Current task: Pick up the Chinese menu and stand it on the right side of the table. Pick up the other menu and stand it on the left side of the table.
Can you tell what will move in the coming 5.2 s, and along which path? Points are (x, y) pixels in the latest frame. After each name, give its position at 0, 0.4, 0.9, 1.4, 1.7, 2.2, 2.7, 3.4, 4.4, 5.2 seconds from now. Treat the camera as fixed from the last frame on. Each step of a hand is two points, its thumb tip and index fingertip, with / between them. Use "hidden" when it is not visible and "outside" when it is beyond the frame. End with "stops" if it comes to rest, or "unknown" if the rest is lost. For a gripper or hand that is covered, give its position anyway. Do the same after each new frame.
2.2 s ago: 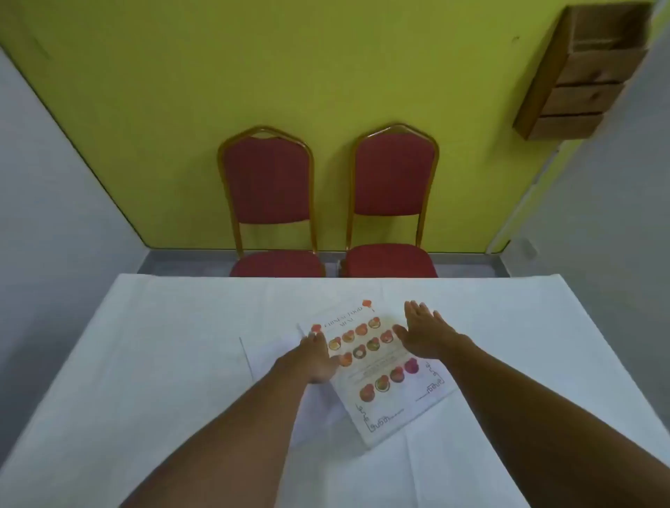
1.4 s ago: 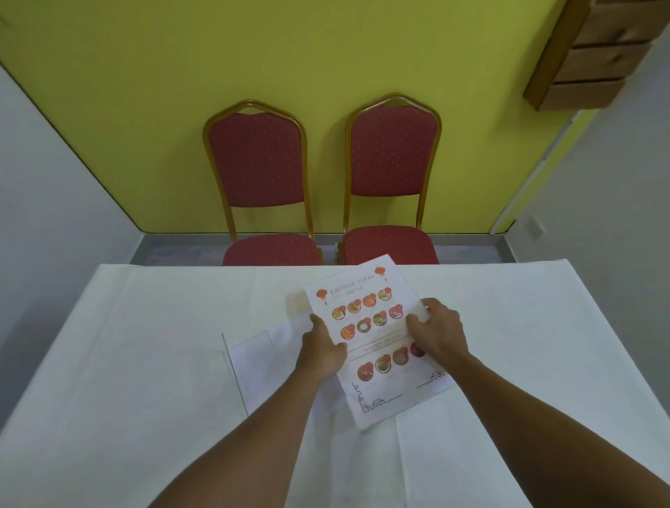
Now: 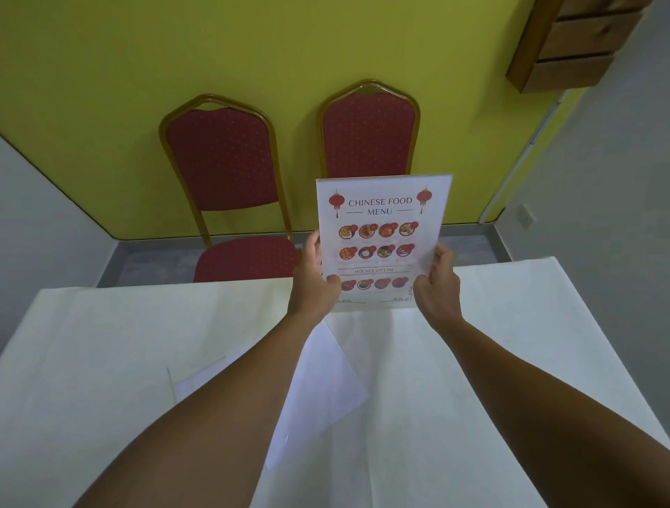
Thai food menu with dish photos in a clear stand: (300, 385) (300, 385) (300, 385) (300, 385) (300, 385) (279, 391) (267, 385) (218, 320) (214, 234) (253, 245)
left hand: (334, 283)/(321, 235) (336, 290)/(317, 246) (340, 294)/(313, 247) (290, 351)/(280, 306) (269, 392)/(248, 334) (260, 413)/(238, 344) (242, 332)/(242, 315) (168, 252)/(178, 248) (154, 280)/(161, 261) (193, 279)/(174, 247)
right hand: (418, 281)/(425, 249) (409, 290)/(419, 256) (414, 295)/(420, 258) (376, 338)/(392, 294) (327, 373)/(350, 337) (309, 371)/(327, 340) (287, 341)/(305, 312) (222, 338)/(247, 295) (212, 269)/(218, 232) (282, 284)/(272, 253)

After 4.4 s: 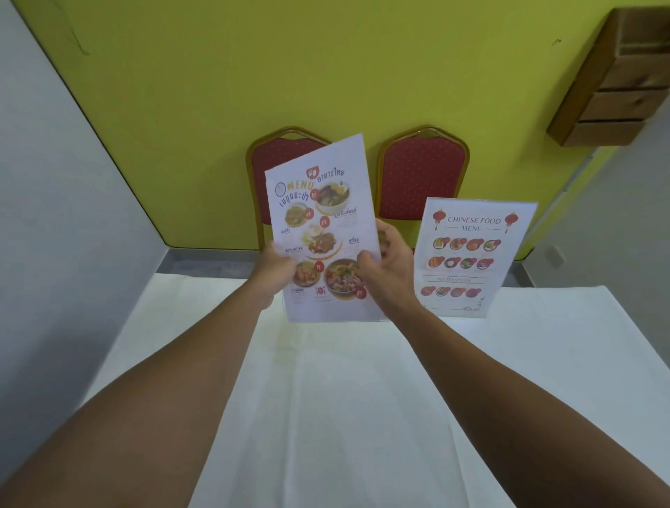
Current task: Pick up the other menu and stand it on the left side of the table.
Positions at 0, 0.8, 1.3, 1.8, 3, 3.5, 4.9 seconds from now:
Thai food menu with dish photos in a clear stand: (326, 236) (342, 251) (343, 260) (344, 262) (342, 260) (281, 248) (187, 252)
left hand: (295, 264)/(302, 249) (315, 269)/(298, 242) (317, 278)/(300, 252) (312, 287)/(303, 260) (310, 278)/(300, 258) (231, 270)/(235, 248) (139, 297)/(143, 261)
right hand: (362, 255)/(367, 227) (388, 280)/(377, 254) (378, 290)/(380, 262) (380, 287)/(381, 257) (378, 284)/(382, 258) (329, 272)/(319, 249) (225, 292)/(226, 252)

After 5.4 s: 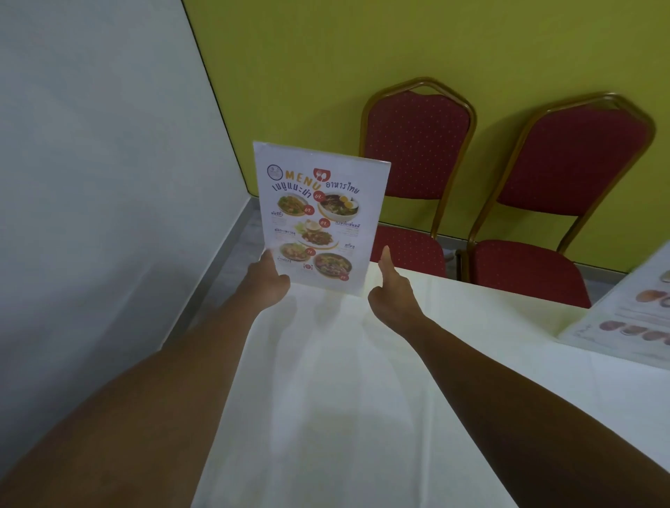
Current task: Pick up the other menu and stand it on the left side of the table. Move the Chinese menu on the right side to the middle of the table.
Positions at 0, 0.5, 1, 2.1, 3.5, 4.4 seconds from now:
Chinese food menu with red lanterns in a clear stand: (646, 312) (646, 312) (646, 312) (656, 287) outside outside
left hand: (283, 277)/(278, 252) (407, 312)/(397, 281) (589, 366)/(564, 320) (644, 341)/(627, 299) outside outside
right hand: (377, 292)/(391, 245) (509, 334)/(513, 290) outside outside outside outside

